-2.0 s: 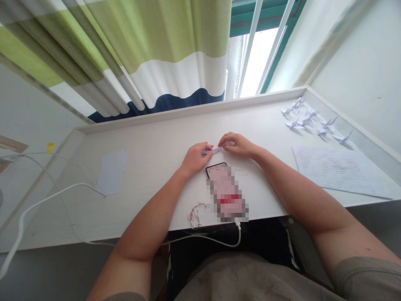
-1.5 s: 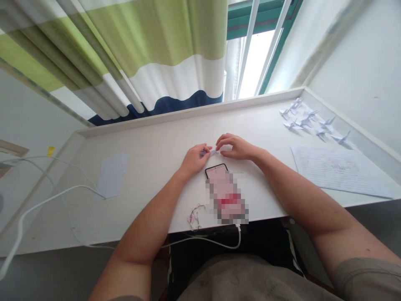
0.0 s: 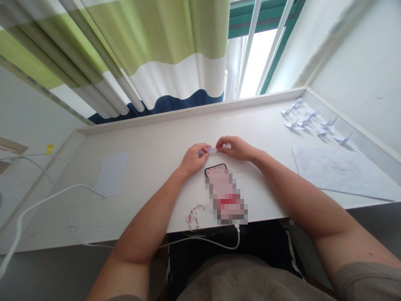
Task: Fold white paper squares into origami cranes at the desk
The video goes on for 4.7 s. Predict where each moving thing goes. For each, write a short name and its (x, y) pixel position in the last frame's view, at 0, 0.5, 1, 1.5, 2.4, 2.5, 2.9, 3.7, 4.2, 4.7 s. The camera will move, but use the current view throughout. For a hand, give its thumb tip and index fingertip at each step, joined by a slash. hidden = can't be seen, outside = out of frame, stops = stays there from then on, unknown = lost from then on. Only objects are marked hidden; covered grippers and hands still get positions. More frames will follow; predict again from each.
left hand: (207, 153)/(207, 156) (207, 153)/(206, 155) (209, 152)/(211, 150) (211, 153)/(212, 154) (212, 154)/(212, 150) (212, 151)/(212, 146) (214, 151)/(210, 140) (210, 152)/(212, 148) (210, 153)/(211, 155) (207, 152)/(207, 155)
right hand: (219, 150)/(217, 150) (220, 151)/(216, 152) (217, 152)/(214, 154) (215, 152)/(215, 154) (220, 147)/(217, 147) (218, 147)/(215, 143) (215, 144)/(215, 134) (216, 145)/(212, 143) (215, 152)/(214, 155) (214, 151)/(215, 154)

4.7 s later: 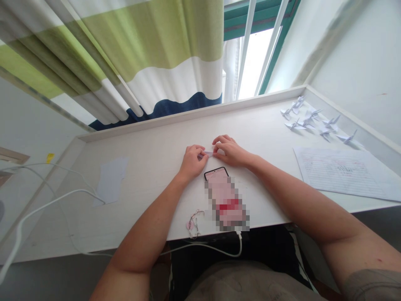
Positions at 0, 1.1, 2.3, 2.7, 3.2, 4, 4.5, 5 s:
left hand: (206, 155)/(206, 159) (204, 156)/(204, 159) (201, 151)/(201, 146) (204, 145)/(194, 135) (209, 148)/(204, 141) (204, 150)/(207, 146) (206, 146)/(203, 149) (208, 146)/(204, 150)
right hand: (213, 154)/(215, 157) (213, 153)/(214, 155) (214, 148)/(207, 154) (207, 154)/(207, 140) (210, 150)/(207, 147) (210, 148)/(205, 148) (207, 152)/(209, 153) (205, 147)/(209, 150)

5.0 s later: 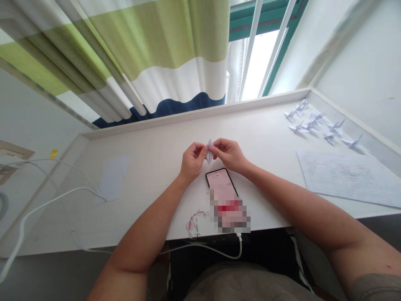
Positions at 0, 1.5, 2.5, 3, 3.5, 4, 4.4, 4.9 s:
left hand: (210, 147)/(206, 150) (217, 155)/(215, 156) (218, 159)/(216, 159) (217, 155)/(213, 155) (218, 156)/(214, 156) (218, 156)/(213, 155) (219, 157)/(212, 151) (217, 157)/(210, 150)
right hand: (208, 148)/(211, 151) (213, 144)/(212, 148) (212, 146)/(219, 156) (209, 150)/(217, 154) (210, 145)/(218, 154) (210, 146)/(221, 153) (212, 145)/(224, 155) (211, 145)/(220, 154)

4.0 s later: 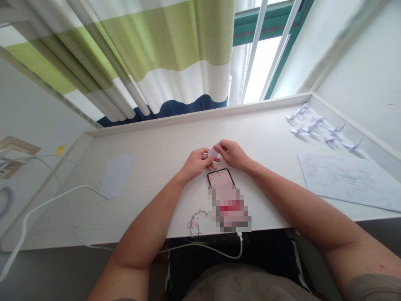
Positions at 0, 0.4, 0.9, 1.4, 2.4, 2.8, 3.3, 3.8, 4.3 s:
partly folded white paper crane: (213, 153) (215, 154) (214, 152) (212, 149) (215, 154) (214, 148) (212, 147) (209, 144) (208, 147)
left hand: (220, 156)/(216, 156) (221, 158)/(214, 152) (220, 157)/(212, 151) (218, 153)/(211, 151) (220, 154)/(216, 160) (216, 148)/(209, 150) (211, 142)/(211, 146) (213, 147)/(209, 143) (211, 145)/(208, 142)
right hand: (213, 146)/(223, 154) (215, 146)/(226, 156) (214, 145)/(222, 155) (212, 152)/(218, 157) (212, 146)/(221, 156) (216, 145)/(217, 149) (212, 148)/(213, 144) (216, 147)/(212, 149) (211, 153)/(207, 147)

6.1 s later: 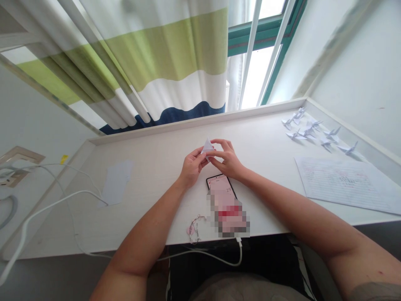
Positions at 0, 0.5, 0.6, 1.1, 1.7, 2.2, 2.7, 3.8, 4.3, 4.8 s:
partly folded white paper crane: (207, 149) (207, 152) (209, 156) (210, 154) (205, 153) (208, 153) (208, 154) stops
left hand: (208, 152)/(210, 146) (208, 153)/(209, 148) (210, 154)/(211, 150) (213, 155)/(213, 151) (208, 151)/(206, 148) (210, 153)/(209, 149) (210, 153)/(210, 150) (209, 151)/(210, 153) stops
right hand: (210, 156)/(203, 156) (209, 158)/(210, 160) (211, 154)/(210, 154) (210, 154)/(211, 157) (213, 153)/(210, 153) (210, 155)/(213, 153) (210, 156)/(211, 154) (208, 155)/(211, 155) (209, 157)/(210, 149) (214, 155)/(213, 158)

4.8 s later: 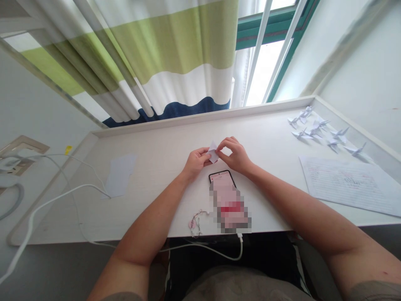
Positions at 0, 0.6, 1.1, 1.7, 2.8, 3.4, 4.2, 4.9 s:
left hand: (215, 155)/(216, 151) (209, 151)/(211, 150) (208, 151)/(211, 151) (208, 151)/(213, 151) (217, 152)/(214, 148) (217, 151)/(213, 150) (213, 149)/(216, 149) (207, 142)/(217, 146)
right hand: (217, 151)/(216, 154) (214, 156)/(209, 160) (214, 157)/(211, 160) (214, 157)/(210, 160) (217, 150)/(215, 148) (216, 150)/(212, 153) (217, 150)/(212, 151) (213, 154)/(207, 155)

